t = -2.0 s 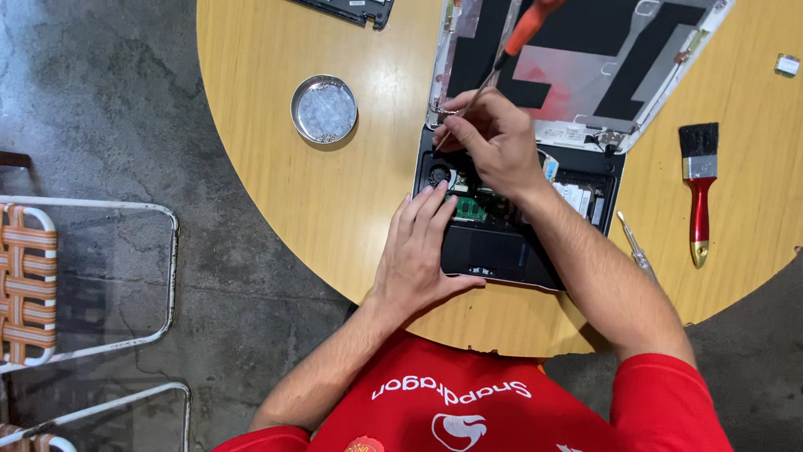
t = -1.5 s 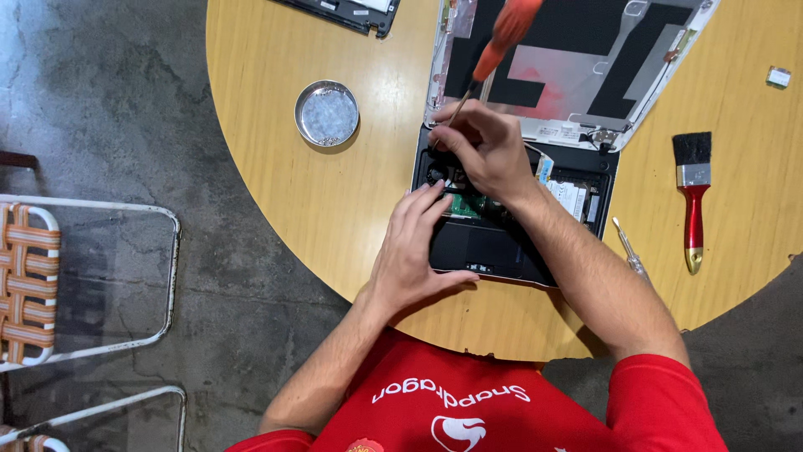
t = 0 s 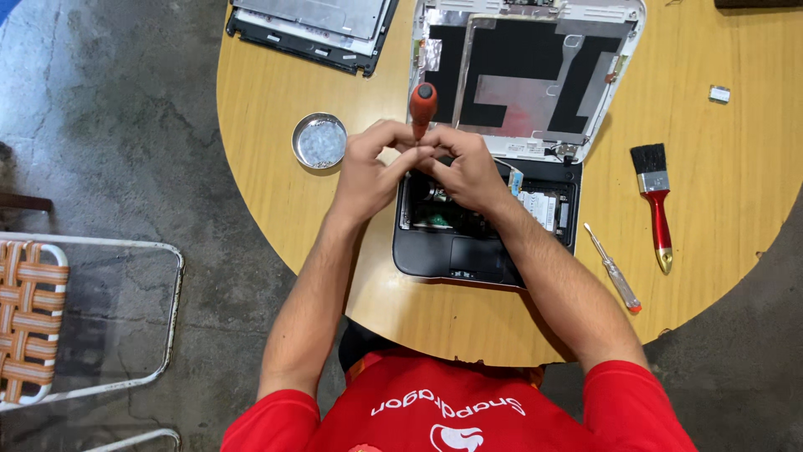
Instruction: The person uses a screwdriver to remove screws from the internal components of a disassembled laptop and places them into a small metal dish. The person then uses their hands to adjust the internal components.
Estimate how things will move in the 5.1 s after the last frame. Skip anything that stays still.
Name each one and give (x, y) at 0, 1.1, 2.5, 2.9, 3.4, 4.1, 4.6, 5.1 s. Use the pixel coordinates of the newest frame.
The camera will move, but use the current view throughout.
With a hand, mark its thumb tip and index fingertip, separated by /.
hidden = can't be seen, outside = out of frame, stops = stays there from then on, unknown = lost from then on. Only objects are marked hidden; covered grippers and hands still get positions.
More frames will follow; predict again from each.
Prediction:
long orange-handled screwdriver: (422, 117) (413, 112) (434, 126) (430, 105) (422, 97) (479, 87) (488, 81) (501, 74)
left hand: (430, 147)/(424, 142) (419, 145)/(421, 131) (434, 154)/(429, 143) (424, 143)/(429, 133) (422, 137)/(418, 116) (397, 164)/(399, 156) (411, 178)/(407, 164) (416, 177)/(408, 168)
right hand: (414, 150)/(418, 156) (415, 151)/(407, 153) (414, 152)/(415, 158) (418, 155)/(417, 153) (414, 154)/(410, 150) (417, 151)/(417, 141) (425, 144)/(424, 135) (428, 140)/(432, 133)

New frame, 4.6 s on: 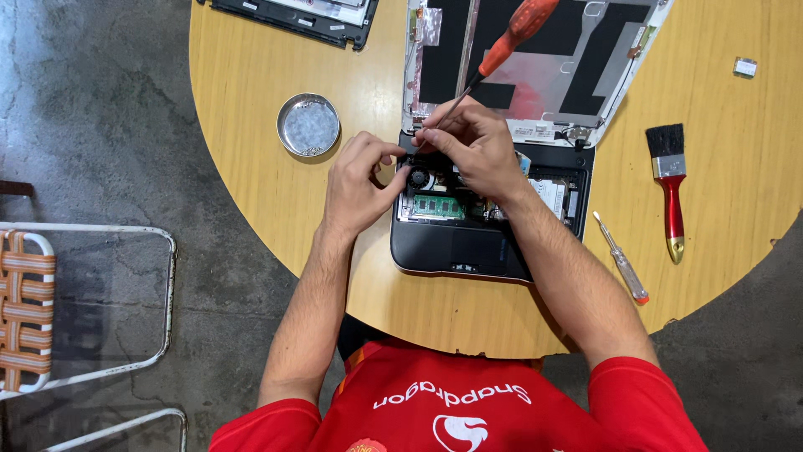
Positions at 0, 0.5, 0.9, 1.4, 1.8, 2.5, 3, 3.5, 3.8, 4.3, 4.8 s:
long orange-handled screwdriver: (494, 58) (509, 50) (515, 49) (517, 48) (511, 52) (498, 81) (499, 87) (566, 56) (602, 108) (464, 156) (442, 167)
tiny metal screw: hidden hidden (406, 161) (409, 160) (406, 160) (299, 135) (302, 139) hidden hidden hidden hidden
left hand: (407, 167)/(403, 153) (413, 166)/(404, 157) (413, 166)/(402, 161) (405, 164)/(403, 163) (404, 162)/(402, 162) (295, 135)/(291, 135) (300, 142)/(296, 141) (284, 144)/(286, 144) (279, 164)/(284, 154) (296, 181)/(302, 175) (342, 195)/(344, 183)
right hand: (423, 131)/(421, 122) (426, 127)/(430, 118) (426, 128)/(433, 120) (421, 131)/(430, 123) (414, 134)/(423, 124) (411, 143)/(419, 137) (415, 142)/(422, 136) (458, 108)/(473, 105) (496, 150)/(502, 150) (410, 191)/(410, 182) (402, 197)/(394, 191)

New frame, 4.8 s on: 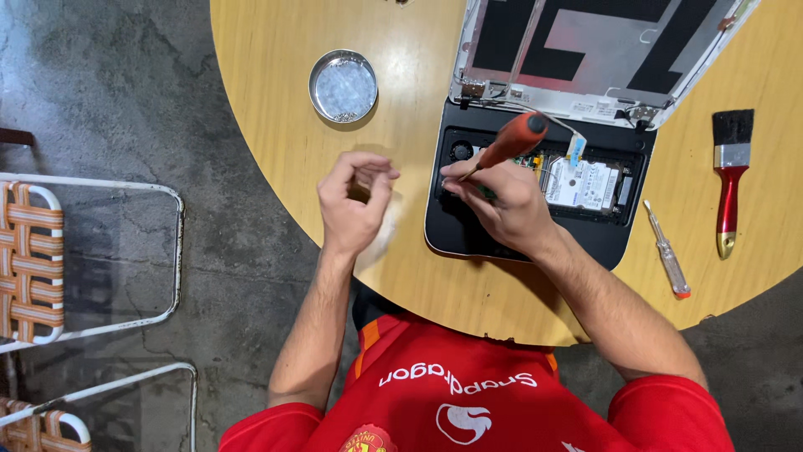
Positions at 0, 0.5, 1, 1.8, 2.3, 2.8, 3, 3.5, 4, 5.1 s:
long orange-handled screwdriver: (499, 149) (473, 173) (470, 181) (454, 170) (465, 208) (457, 201) (449, 192) (469, 182) (449, 191) (574, 110)
left hand: (382, 174)/(387, 161) (467, 190)/(491, 160) (469, 199)/(491, 184) (476, 190)/(467, 199) (483, 201)/(465, 209) (479, 208)/(474, 204) (464, 206)/(461, 200) (487, 196)/(467, 199) (481, 202)/(459, 201) (444, 208)/(438, 191)
right hand: (451, 180)/(443, 173) (453, 192)/(450, 195) (453, 198)/(452, 200) (453, 192)/(448, 194) (451, 203)/(457, 199) (459, 196)/(458, 204) (459, 201)/(458, 210) (458, 193)/(467, 199) (456, 196)/(456, 194) (474, 171)/(478, 155)

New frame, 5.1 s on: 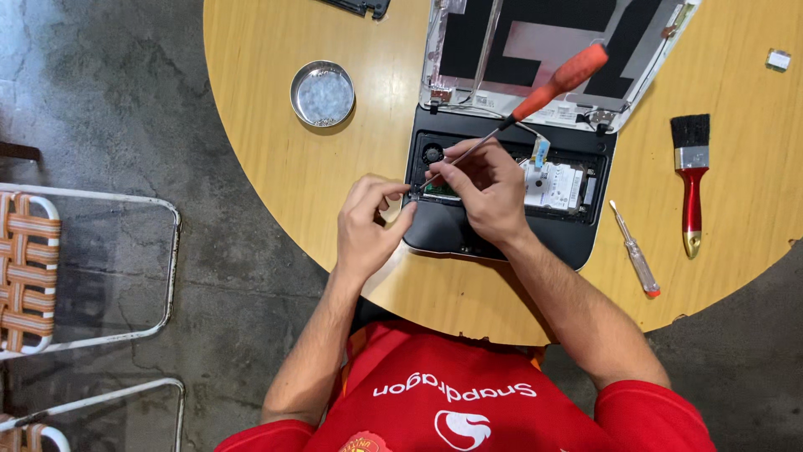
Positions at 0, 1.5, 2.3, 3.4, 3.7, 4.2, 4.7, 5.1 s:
long orange-handled screwdriver: (527, 108) (537, 105) (526, 122) (655, 146) (653, 145) outside (798, 170) outside
tiny metal screw: (418, 190) (313, 118) (310, 103) hidden hidden hidden hidden hidden
left hand: (415, 204)/(408, 186) (311, 121)/(310, 118) (306, 106)/(307, 103) (382, 158)/(385, 159) (381, 148)/(384, 149) (397, 145)/(398, 146) (409, 149)/(409, 145) (423, 152)/(412, 146)
right hand: (440, 166)/(442, 151) (439, 166)/(449, 154) (441, 176)/(448, 167) (537, 162)/(549, 162) (541, 137)/(545, 134) (686, 153)/(685, 154) (654, 152)/(690, 130) (665, 146)/(717, 116)

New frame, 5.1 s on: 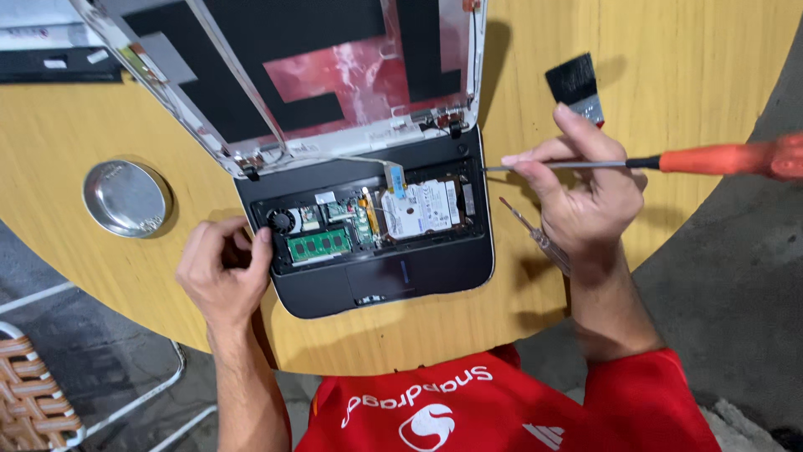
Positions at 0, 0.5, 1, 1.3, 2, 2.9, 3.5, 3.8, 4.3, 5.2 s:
long orange-handled screwdriver: (678, 161) (661, 187) (611, 207) (593, 207) (570, 228) (576, 231) (520, 233) (551, 268) (497, 239) (530, 263)
left hand: (265, 223)/(250, 221) (253, 216)/(244, 219) (253, 214)/(244, 219) (254, 216)/(247, 224) (250, 215)/(248, 226) (249, 213)/(245, 222) (375, 302)/(355, 272) (572, 379)/(640, 352) (500, 344)/(543, 329) (512, 297)/(507, 298)
right hand: (509, 160)/(556, 111) (505, 190)/(538, 145) (490, 214)/(523, 181) (484, 214)/(512, 187) (475, 226)/(493, 211) (479, 230)/(495, 215) (469, 244)/(467, 237) (493, 232)/(487, 235) (471, 215)/(488, 220) (467, 247)/(499, 241)

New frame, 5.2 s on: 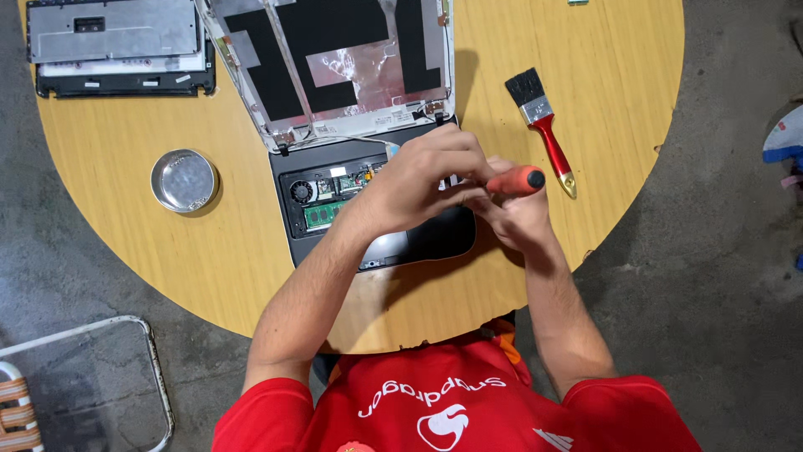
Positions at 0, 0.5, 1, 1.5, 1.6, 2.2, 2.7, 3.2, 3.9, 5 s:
long orange-handled screwdriver: (503, 185) (498, 164) (491, 176) (493, 164) (496, 165) (497, 148) (524, 147) (588, 138) (580, 137) (526, 123)
tiny metal screw: hidden hidden hidden hidden hidden hidden hidden (445, 190) (437, 199) (171, 203)
left hand: (488, 195)/(484, 191) (482, 186)/(482, 187) (489, 201)/(480, 185) (488, 189)/(485, 182) (494, 195)/(481, 183) (488, 177)/(490, 178) (504, 182)/(495, 155) (437, 201)/(435, 187) (436, 204)/(434, 197) (168, 205)/(163, 207)
right hand: (456, 193)/(481, 189) (469, 185)/(462, 184) (465, 185)/(464, 193) (467, 190)/(473, 188) (464, 190)/(473, 192) (467, 186)/(467, 182) (466, 186)/(471, 183) (482, 174)/(482, 168) (477, 178)/(480, 173) (467, 166)/(472, 160)

